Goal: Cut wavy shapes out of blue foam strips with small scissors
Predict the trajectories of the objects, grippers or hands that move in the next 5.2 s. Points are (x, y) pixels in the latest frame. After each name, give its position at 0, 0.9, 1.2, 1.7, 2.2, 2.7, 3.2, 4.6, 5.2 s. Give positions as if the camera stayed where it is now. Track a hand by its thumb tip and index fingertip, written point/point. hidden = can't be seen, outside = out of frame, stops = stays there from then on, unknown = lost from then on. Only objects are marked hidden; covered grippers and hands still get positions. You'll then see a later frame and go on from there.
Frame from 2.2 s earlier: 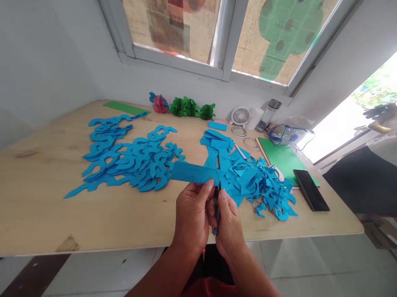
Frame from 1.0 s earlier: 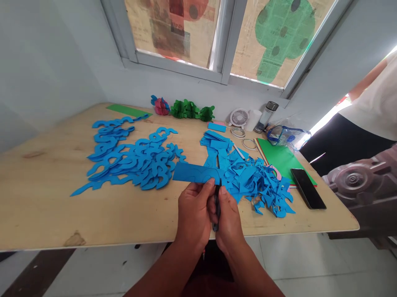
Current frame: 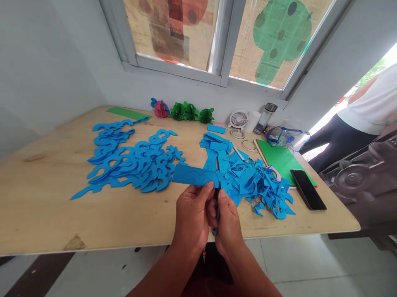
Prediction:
left hand: (217, 184)/(210, 193) (214, 186)/(208, 190) (214, 186)/(209, 186) (212, 186)/(208, 185) (212, 188)/(207, 189) (212, 187)/(209, 186) (214, 188)/(210, 189) (213, 187)/(207, 195) (213, 188)/(209, 195)
right hand: (220, 191)/(214, 215) (219, 192)/(213, 215) (217, 191)/(214, 213) (215, 191)/(212, 212) (215, 191)/(212, 212) (214, 193)/(211, 211) (217, 191)/(213, 212) (215, 191)/(208, 209) (215, 192)/(207, 209)

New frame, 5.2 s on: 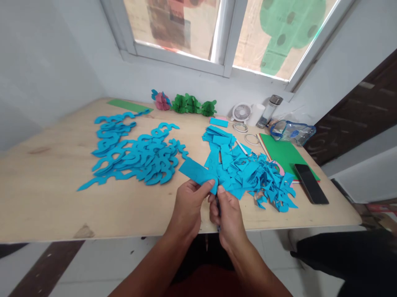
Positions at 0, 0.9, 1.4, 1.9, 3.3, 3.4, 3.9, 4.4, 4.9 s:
left hand: (218, 181)/(214, 188) (216, 183)/(213, 186) (217, 183)/(210, 192) (218, 183)/(213, 187) (216, 185)/(209, 196) (216, 186)/(209, 195) (214, 186)/(208, 193) (215, 188)/(211, 196) (215, 188)/(210, 198)

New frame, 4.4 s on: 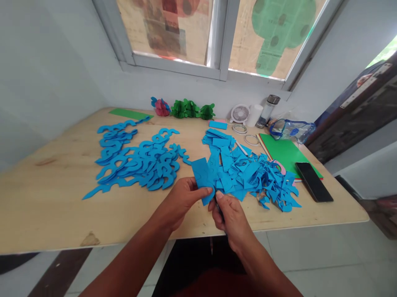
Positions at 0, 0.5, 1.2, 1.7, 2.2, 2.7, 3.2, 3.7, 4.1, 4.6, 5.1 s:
blue foam strip with traced outline: (204, 178) (205, 179) (207, 181) (209, 180) (211, 181) (211, 181) (211, 182) (212, 183) (211, 181) (204, 175) (201, 173)
left hand: (215, 190)/(211, 198) (215, 191)/(211, 200) (212, 190)/(210, 202) (211, 187)/(207, 199) (212, 188)/(207, 198) (212, 188)/(204, 199) (213, 189)/(203, 200) (214, 191)/(205, 201) (214, 191)/(206, 202) (208, 182)/(204, 191) (211, 183)/(207, 188)

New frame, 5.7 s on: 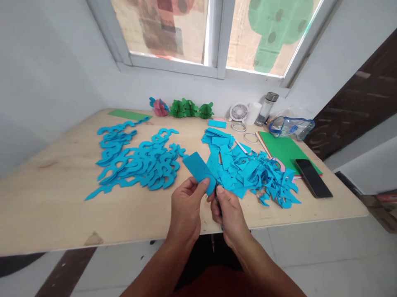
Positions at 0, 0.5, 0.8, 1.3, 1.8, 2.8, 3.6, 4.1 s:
blue foam strip with traced outline: (200, 172) (199, 171) (197, 173) (203, 181) (207, 190) (207, 194) (208, 188) (210, 186)
small scissors: (218, 201) (219, 199) (228, 200) (233, 184) (225, 174) (230, 213) (228, 210) (228, 208)
left hand: (211, 181)/(207, 184) (212, 178)/(208, 182) (210, 179)/(207, 176) (207, 184)/(206, 186) (212, 194)/(212, 194) (211, 197)/(208, 205) (216, 193)/(213, 200) (216, 191)/(214, 198)
right hand: (218, 184)/(210, 202) (219, 183)/(212, 201) (227, 185)/(218, 191) (220, 186)/(220, 191) (214, 178)/(216, 185) (224, 199)/(217, 211) (219, 195)/(215, 211) (219, 191)/(215, 206)

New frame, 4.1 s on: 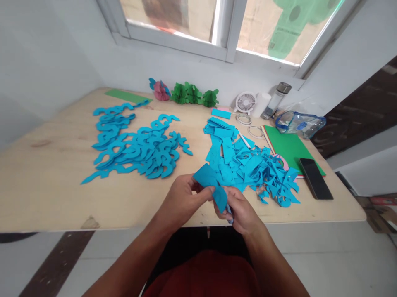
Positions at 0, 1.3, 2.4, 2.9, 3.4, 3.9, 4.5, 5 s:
small scissors: (228, 207) (228, 197) (224, 197) (225, 199) (226, 203) (225, 203) (224, 208) (226, 208)
left hand: (216, 189)/(214, 197) (213, 183)/(211, 187) (209, 186)/(207, 192) (211, 184)/(206, 189) (215, 184)/(213, 192) (216, 184)/(214, 190) (219, 186)/(214, 193) (220, 186)/(217, 192)
right hand: (220, 189)/(214, 203) (222, 189)/(227, 205) (218, 195)/(219, 205) (220, 191)/(212, 200) (219, 188)/(218, 200) (222, 185)/(219, 199) (221, 185)/(220, 204) (222, 185)/(218, 201)

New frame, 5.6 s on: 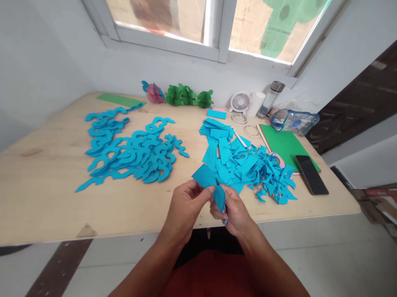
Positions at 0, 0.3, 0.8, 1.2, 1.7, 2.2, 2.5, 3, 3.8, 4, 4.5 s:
blue foam strip with traced outline: (210, 183) (210, 184) (209, 185) (208, 188) (206, 190) (208, 191) (208, 192) (206, 194) (205, 197) stops
left hand: (216, 188)/(213, 193) (214, 185)/(212, 190) (214, 185)/(212, 187) (212, 185)/(211, 188) (212, 185)/(214, 183) (212, 185)/(214, 184) (212, 186)/(214, 184) (210, 186)/(209, 188) (211, 188)/(210, 193) (211, 188)/(209, 193) (209, 189)/(206, 195)
right hand: (218, 187)/(214, 201) (216, 189)/(213, 202) (216, 188)/(212, 201) (215, 189)/(217, 206) (215, 190)/(217, 208) (216, 190)/(217, 207) (215, 190)/(218, 207) (213, 191)/(216, 208) stops

